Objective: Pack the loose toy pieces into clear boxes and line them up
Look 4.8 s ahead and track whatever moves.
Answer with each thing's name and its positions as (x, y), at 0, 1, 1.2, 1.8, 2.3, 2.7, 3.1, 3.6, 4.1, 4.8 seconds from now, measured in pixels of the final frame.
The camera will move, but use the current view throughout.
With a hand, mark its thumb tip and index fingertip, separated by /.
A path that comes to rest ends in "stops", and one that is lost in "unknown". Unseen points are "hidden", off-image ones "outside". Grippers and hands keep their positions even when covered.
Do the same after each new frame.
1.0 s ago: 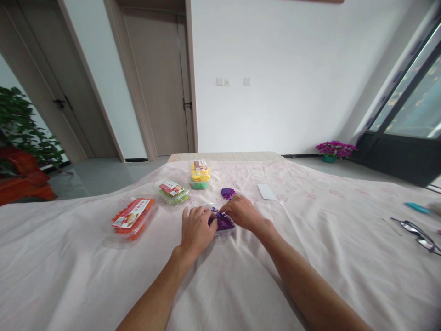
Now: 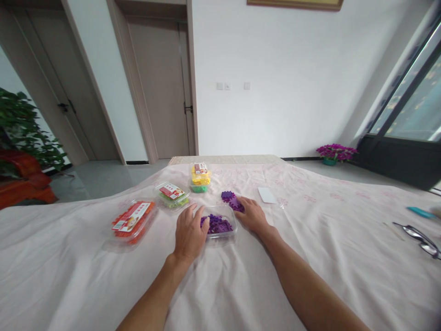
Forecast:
purple toy tile: (235, 204) (234, 200) (220, 217) (215, 223) (211, 224) (207, 221) hidden hidden hidden hidden
left hand: (207, 218)/(205, 208) (193, 222)/(190, 210) (193, 222)/(191, 210) (195, 224)/(194, 209) (198, 225)/(199, 213) (196, 224)/(195, 208) (210, 232)/(216, 225) (206, 228)/(208, 223) (212, 232)/(216, 222) (216, 234)/(220, 228)
right hand: (236, 211)/(237, 198) (238, 203)/(234, 198) (226, 214)/(220, 210) (221, 220)/(211, 210) (221, 222)/(210, 225) (219, 219)/(207, 211) (225, 215)/(220, 211) (226, 216)/(224, 222) (226, 211)/(223, 212) (225, 215)/(223, 210)

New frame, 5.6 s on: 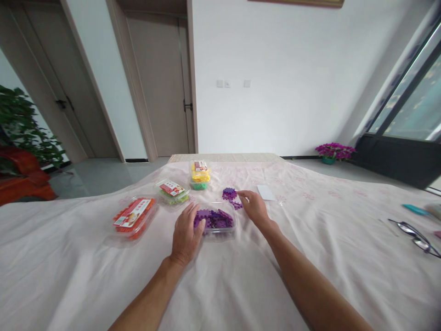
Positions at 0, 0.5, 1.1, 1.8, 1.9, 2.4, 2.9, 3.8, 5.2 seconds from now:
purple toy frame piece: (237, 205) (238, 205) (227, 200) (214, 217) (215, 217) hidden hidden hidden hidden
dark purple toy tile: (229, 191) (229, 191) (229, 191) (229, 191) (229, 191) (229, 191) (230, 192) (220, 196) (216, 217)
left hand: (203, 221)/(202, 206) (207, 225)/(202, 208) (211, 228)/(206, 211) (212, 231)/(213, 220) (212, 231)/(213, 221) (210, 229)/(212, 220) (209, 227)/(211, 214) (197, 218)/(195, 202) (211, 228)/(215, 217)
right hand: (240, 197)/(236, 194) (240, 208)/(238, 205) (231, 204)/(228, 202) (221, 223)/(215, 223) (219, 224)/(214, 225) (224, 215)/(218, 217) (234, 195)/(237, 186) (224, 203)/(222, 194) (232, 216)/(221, 216)

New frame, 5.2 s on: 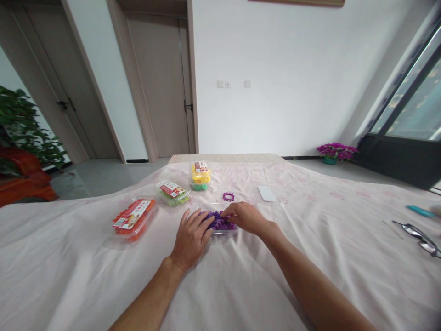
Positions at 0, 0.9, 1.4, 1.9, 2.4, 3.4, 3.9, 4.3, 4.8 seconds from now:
purple toy frame piece: (228, 197) (229, 197) (220, 206) (218, 216) hidden hidden hidden hidden hidden
left hand: (211, 229)/(215, 219) (211, 229)/(215, 217) (210, 227)/(210, 208) (216, 227)/(217, 214) (218, 228)/(217, 212) (216, 231)/(218, 215) (207, 226)/(210, 211) (204, 222)/(207, 210) (203, 221)/(207, 210)
right hand: (232, 218)/(221, 217) (231, 200)/(229, 199) (227, 209)/(222, 201) (219, 216)/(217, 215) (259, 200)/(262, 193) (265, 201)/(266, 201) (264, 200)/(274, 196) (267, 199)/(274, 199) (275, 196)/(271, 194)

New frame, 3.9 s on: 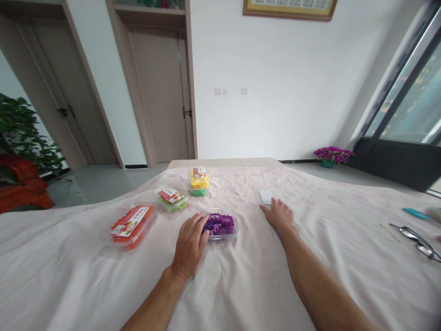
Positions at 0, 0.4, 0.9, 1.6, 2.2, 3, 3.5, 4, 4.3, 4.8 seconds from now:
clear box of purple pieces: (218, 227) (218, 226) (218, 227) (215, 230) (214, 231) (216, 227) (218, 228) (219, 222) (243, 200) (263, 193)
clear lid with label: (269, 199) (269, 197) (267, 193) (218, 219) (214, 222) (216, 220) (217, 221) (219, 216) (243, 196) (263, 189)
left hand: (205, 231)/(209, 217) (202, 228)/(206, 215) (201, 227)/(205, 215) (191, 221)/(193, 216) (194, 220)/(193, 215) (198, 220)/(192, 214) (200, 227)/(197, 218) (191, 218)/(190, 213) (199, 229)/(201, 221) (203, 236)/(206, 226)
right hand: (262, 205)/(272, 200) (265, 204)/(272, 204) (273, 200)/(269, 198) (243, 220)/(240, 208) (235, 224)/(234, 214) (231, 205)/(229, 214) (229, 207)/(230, 211) (234, 205)/(238, 210) (257, 199)/(260, 204) (270, 208)/(268, 204)

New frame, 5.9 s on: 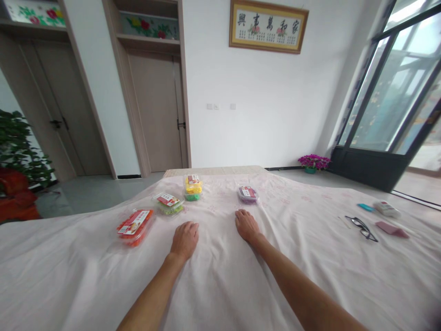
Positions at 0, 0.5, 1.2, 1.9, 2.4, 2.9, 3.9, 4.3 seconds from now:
clear box of yellow pieces: (193, 185) (193, 185) (193, 185) (218, 190) (236, 193) (235, 191) (250, 190) (250, 190)
clear box of green pieces: (193, 197) (193, 197) (193, 197) (193, 197) (193, 197) (193, 197) (195, 192) (214, 191)
left hand: (195, 232)/(199, 225) (195, 231)/(199, 224) (193, 233)/(198, 224) (194, 232)/(199, 224) (195, 232)/(199, 224) (195, 232)/(199, 224) (195, 232)/(199, 225) (179, 221)/(177, 210)
right hand: (238, 218)/(236, 214) (248, 206)/(240, 198) (207, 184)/(207, 187) unknown

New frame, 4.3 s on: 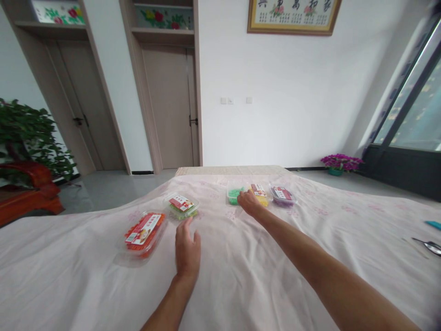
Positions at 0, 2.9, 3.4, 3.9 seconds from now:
clear box of green pieces: (235, 196) (257, 197) stops
clear box of orange pieces: (145, 233) (145, 233) (159, 224) (215, 197)
left hand: (194, 232)/(192, 218) (192, 220)/(187, 203) (165, 236)/(160, 220) (217, 206)/(215, 198)
right hand: (239, 201)/(239, 202) (259, 230)/(253, 227) stops

